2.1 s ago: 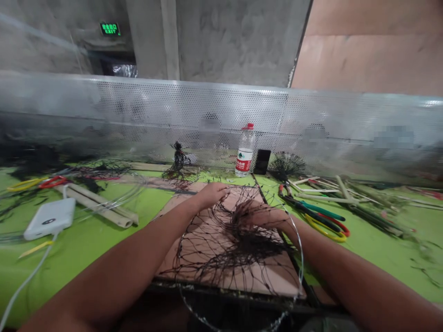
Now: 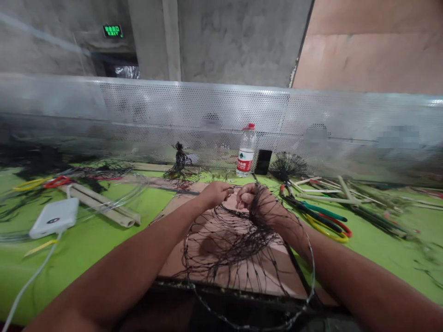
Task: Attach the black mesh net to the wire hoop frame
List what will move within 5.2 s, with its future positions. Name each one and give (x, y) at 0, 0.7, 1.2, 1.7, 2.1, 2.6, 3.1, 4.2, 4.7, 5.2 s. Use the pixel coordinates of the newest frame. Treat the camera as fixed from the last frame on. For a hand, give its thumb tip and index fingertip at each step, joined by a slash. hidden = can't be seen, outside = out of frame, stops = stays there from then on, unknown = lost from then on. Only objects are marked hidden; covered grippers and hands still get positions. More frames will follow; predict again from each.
black mesh net: (242, 242) (242, 241) (244, 245) (243, 246) (242, 248) (241, 249) (228, 247) (232, 241) (230, 241) (222, 253)
silver wire hoop: (250, 258) (243, 262) (243, 268) (247, 270) (237, 271) (232, 269) (206, 254) (218, 261) (218, 246) (211, 271)
left hand: (233, 192)/(230, 199) (230, 194)/(225, 201) (234, 199)/(229, 206) (239, 200)/(231, 207) (239, 206)/(233, 209) (243, 207)/(232, 211) (235, 193)/(224, 202) (227, 192)/(217, 198) (225, 189)/(215, 196) (228, 191)/(221, 200)
right hand: (241, 199)/(239, 198) (264, 186)/(264, 187) (245, 206)/(236, 203) (257, 173)/(255, 183) (257, 173)/(256, 182) (265, 188)/(256, 167) (236, 195)/(230, 188) unknown

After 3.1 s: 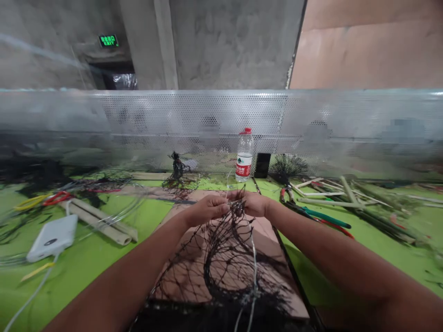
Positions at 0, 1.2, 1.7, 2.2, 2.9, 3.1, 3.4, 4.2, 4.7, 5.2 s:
black mesh net: (225, 265) (230, 256) (228, 256) (217, 273) (226, 265) (226, 265) (228, 264) (228, 258) (229, 258) (232, 269)
silver wire hoop: (202, 273) (216, 278) (215, 261) (207, 294) (214, 281) (214, 280) (214, 280) (220, 260) (222, 263) (223, 284)
left hand: (230, 207)/(220, 215) (224, 204)/(214, 209) (221, 200)/(212, 207) (224, 203)/(217, 211) (225, 211)/(215, 215) (225, 211)/(215, 215) (223, 210)/(213, 215) (218, 200)/(211, 207) (218, 197)/(211, 204) (230, 208)/(221, 213)

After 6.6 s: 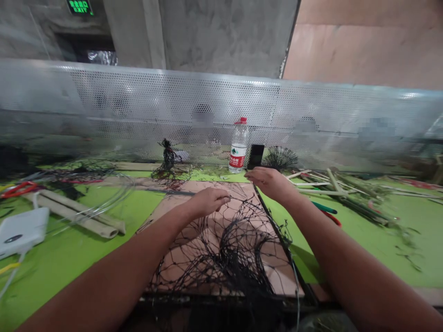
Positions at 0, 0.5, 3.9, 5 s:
silver wire hoop: (226, 271) (229, 271) (236, 269) (242, 264)
left hand: (230, 200)/(224, 207) (227, 195)/(219, 204) (229, 198)/(222, 203) (227, 188)/(223, 193)
right hand: (250, 179)/(242, 178) (268, 191)/(264, 194) (249, 209)/(239, 200) (304, 179)/(301, 186)

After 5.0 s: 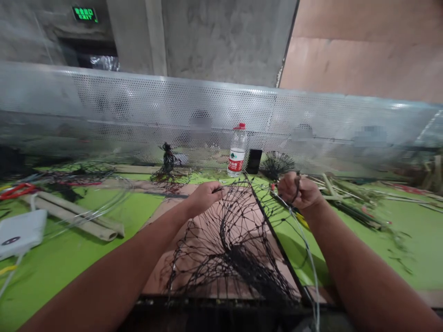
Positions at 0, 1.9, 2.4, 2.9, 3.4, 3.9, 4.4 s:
black mesh net: (234, 253) (233, 261) (232, 261) (233, 261) (232, 261) (227, 258) (226, 259)
silver wire hoop: (241, 267) (240, 273) (239, 273) (236, 272) (229, 276) (221, 273) (219, 274)
left hand: (227, 192)/(223, 197) (234, 199)/(235, 201) (232, 199)/(234, 201) (231, 198)/(231, 201) (234, 204)/(234, 207) (229, 200)/(230, 202) (229, 202)/(230, 204)

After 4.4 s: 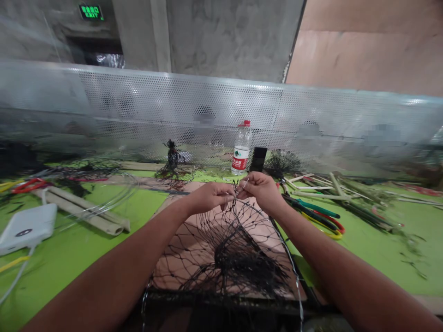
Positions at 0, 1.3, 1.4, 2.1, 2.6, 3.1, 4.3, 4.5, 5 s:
black mesh net: (230, 256) (230, 253) (229, 253) (232, 252) (232, 258) (233, 254) (236, 252) stops
left hand: (233, 199)/(234, 201) (232, 198)/(232, 200) (232, 198)/(232, 200) (229, 198)/(229, 201) (227, 200)/(228, 204) (229, 198)/(228, 202) (227, 194)/(227, 197) (228, 192)/(228, 194) (231, 195)/(232, 199)
right hand: (241, 183)/(242, 185) (234, 189)/(239, 188) (234, 191)/(240, 192) (245, 187)/(245, 185) (234, 209)/(234, 210) (231, 206)/(230, 208) (227, 209)/(224, 213) (244, 192)/(241, 199) (237, 195)/(236, 204)

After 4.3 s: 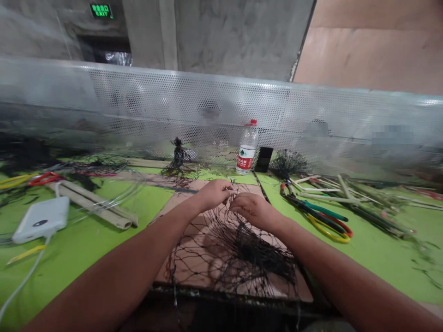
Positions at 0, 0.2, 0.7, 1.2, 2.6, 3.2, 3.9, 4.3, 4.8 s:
black mesh net: (242, 251) (242, 247) (244, 249) (244, 250) (237, 257) (236, 258) (235, 246) (234, 250) (235, 252)
silver wire hoop: (235, 266) (234, 264) (236, 265) (240, 265) (228, 271) (224, 272) (222, 267) stops
left hand: (234, 193)/(233, 196) (234, 191)/(234, 192) (237, 194)/(238, 197) (236, 193)/(238, 194) (242, 201)/(240, 205) (244, 202)/(234, 212) (235, 195)/(231, 202) (234, 198)/(231, 203) (239, 204)/(234, 211)
right hand: (234, 208)/(230, 212) (252, 191)/(248, 198) (244, 194)/(243, 203) (230, 214)/(232, 221) (259, 166)/(258, 173) (253, 189)/(248, 162) (253, 199)/(254, 200) (257, 181)/(257, 185) (254, 182)/(250, 177)

